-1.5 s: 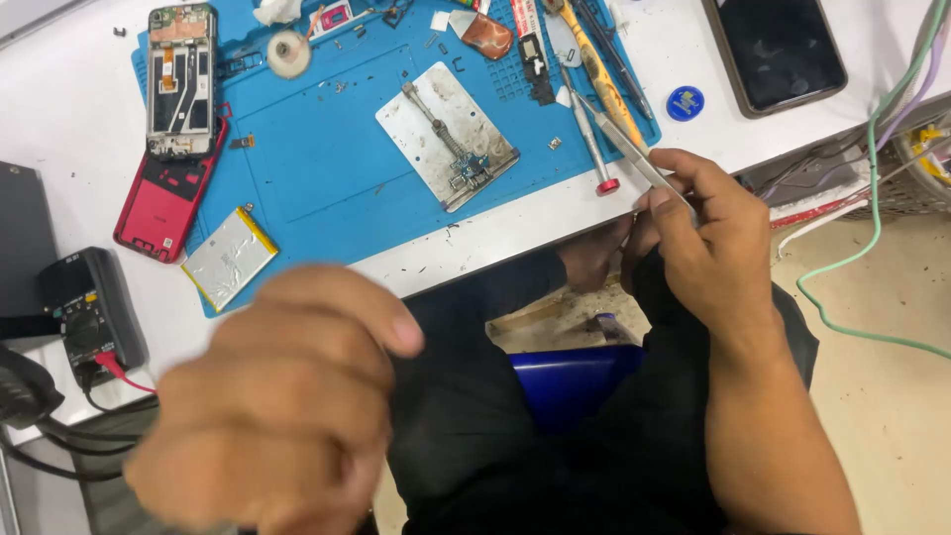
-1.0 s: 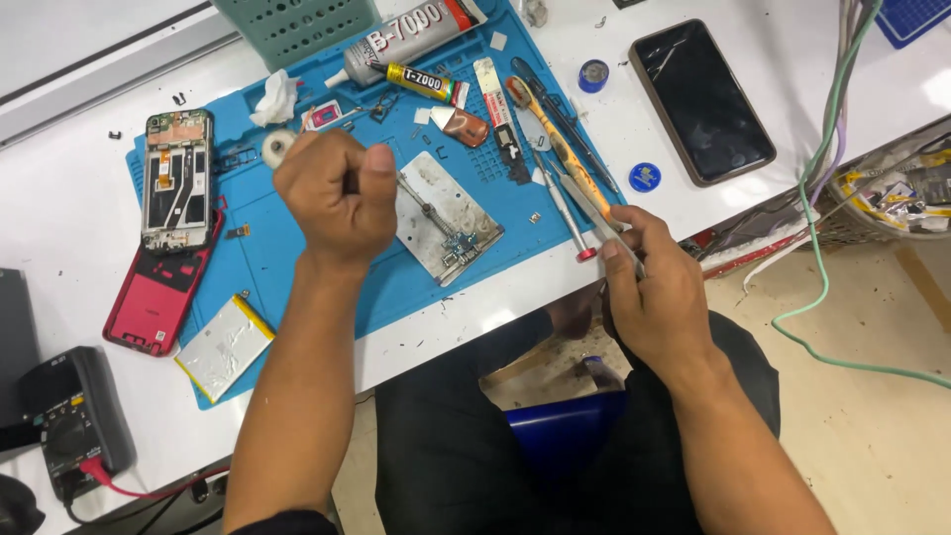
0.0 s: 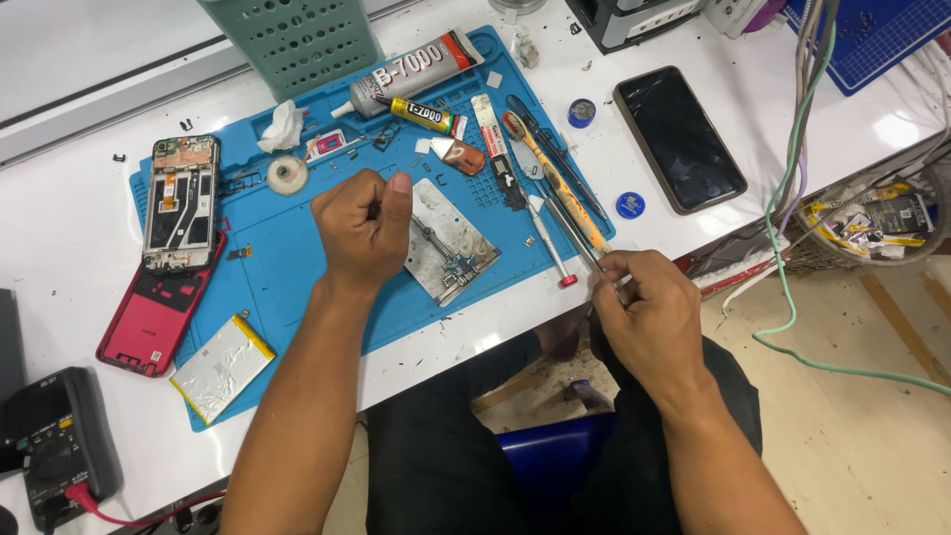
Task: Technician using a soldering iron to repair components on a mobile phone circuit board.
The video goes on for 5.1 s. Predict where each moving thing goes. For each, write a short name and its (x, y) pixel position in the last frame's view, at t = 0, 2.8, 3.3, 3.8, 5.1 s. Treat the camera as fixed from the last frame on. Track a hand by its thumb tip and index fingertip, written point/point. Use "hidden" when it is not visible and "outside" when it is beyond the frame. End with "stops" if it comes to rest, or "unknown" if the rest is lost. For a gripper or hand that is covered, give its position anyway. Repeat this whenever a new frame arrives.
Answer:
green and black soldering iron: hidden hidden hidden (731, 494) (592, 352)
left hand: (399, 169)/(384, 227) (389, 178)/(360, 229) (380, 172)/(357, 222) (358, 176)/(338, 220) (414, 182)/(402, 184)

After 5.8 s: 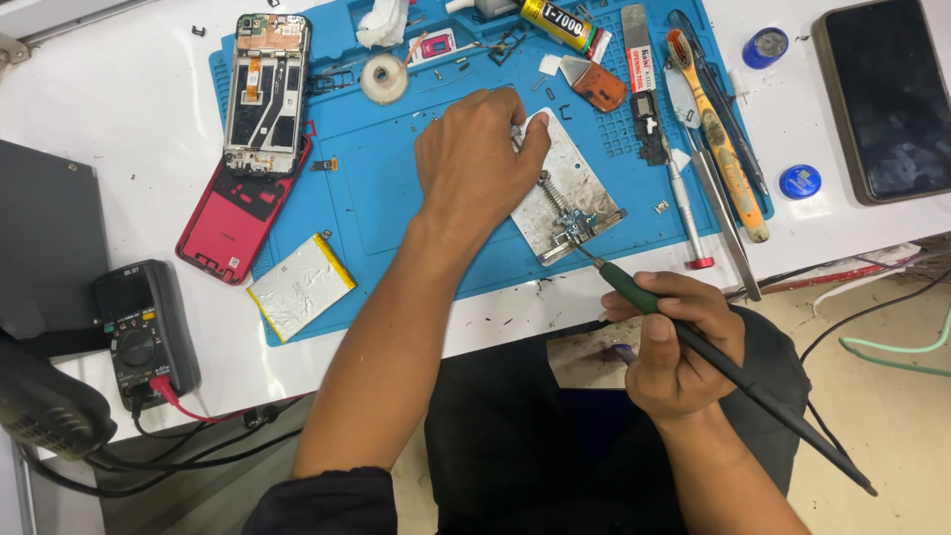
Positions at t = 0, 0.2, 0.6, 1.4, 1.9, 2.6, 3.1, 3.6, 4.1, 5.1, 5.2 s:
green and black soldering iron: (695, 343) (692, 341) (690, 340) (692, 331) (693, 333) (693, 336) (690, 337) (719, 335) (719, 338) (755, 315) (753, 318)
left hand: (540, 118)/(515, 137) (540, 119)/(517, 137) (541, 119)/(517, 137) (544, 121)/(519, 139) (545, 123)/(518, 143) (539, 123)/(517, 127) (539, 119)/(518, 128) (539, 117)/(518, 126) (539, 119)/(519, 127) (518, 117)/(506, 132) (517, 117)/(504, 132)
right hand: (660, 320)/(665, 304) (655, 319)/(660, 301) (656, 314)/(662, 298) (658, 306)/(662, 293) (659, 307)/(661, 295) (663, 308)/(659, 302) (643, 301)/(666, 290) (655, 298)/(693, 301) (657, 298)/(691, 302) (683, 278)/(714, 290) (682, 276)/(710, 289)

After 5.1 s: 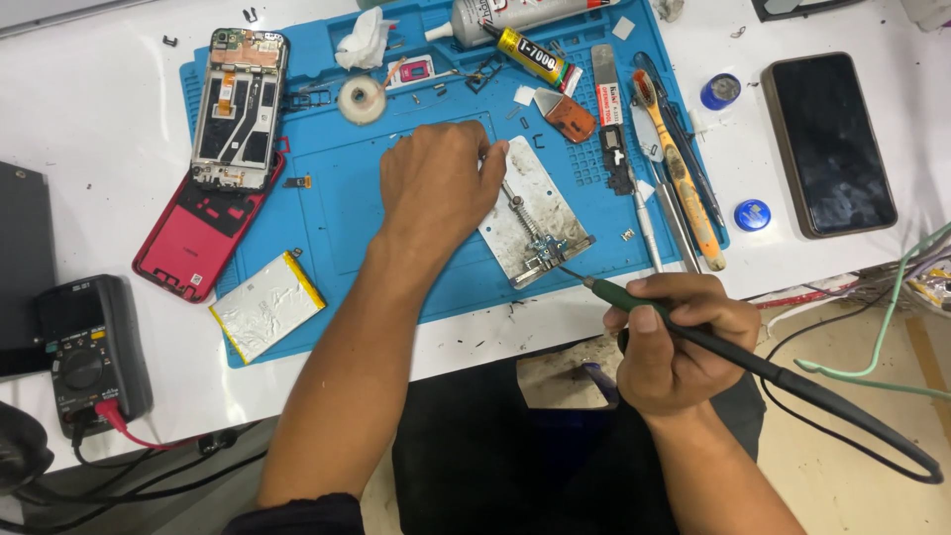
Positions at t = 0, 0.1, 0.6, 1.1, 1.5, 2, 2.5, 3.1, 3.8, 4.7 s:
green and black soldering iron: (713, 343) (711, 346) (703, 347) (691, 345) (687, 348) stops
right hand: (647, 306)/(676, 318) (646, 304)/(672, 317) (639, 307)/(663, 319) (621, 298)/(644, 312) (613, 302)/(639, 314) (611, 303)/(635, 313) (615, 301)/(639, 314) (612, 301)/(637, 312) (609, 302)/(635, 312) (619, 305)/(644, 317)

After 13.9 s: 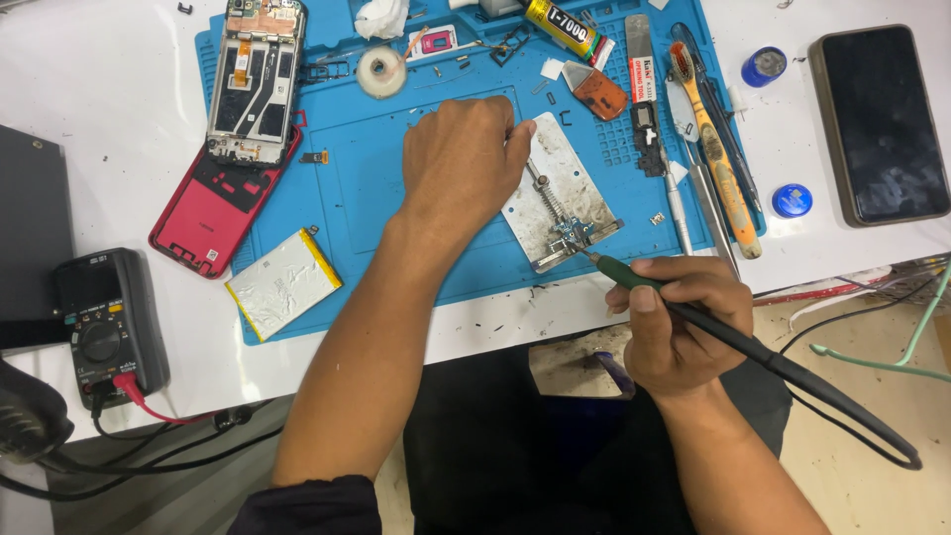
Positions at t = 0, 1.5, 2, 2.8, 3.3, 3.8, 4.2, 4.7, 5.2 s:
right hand: (647, 288)/(670, 288) (645, 286)/(668, 285) (641, 285)/(663, 285) (635, 291)/(654, 290) stops

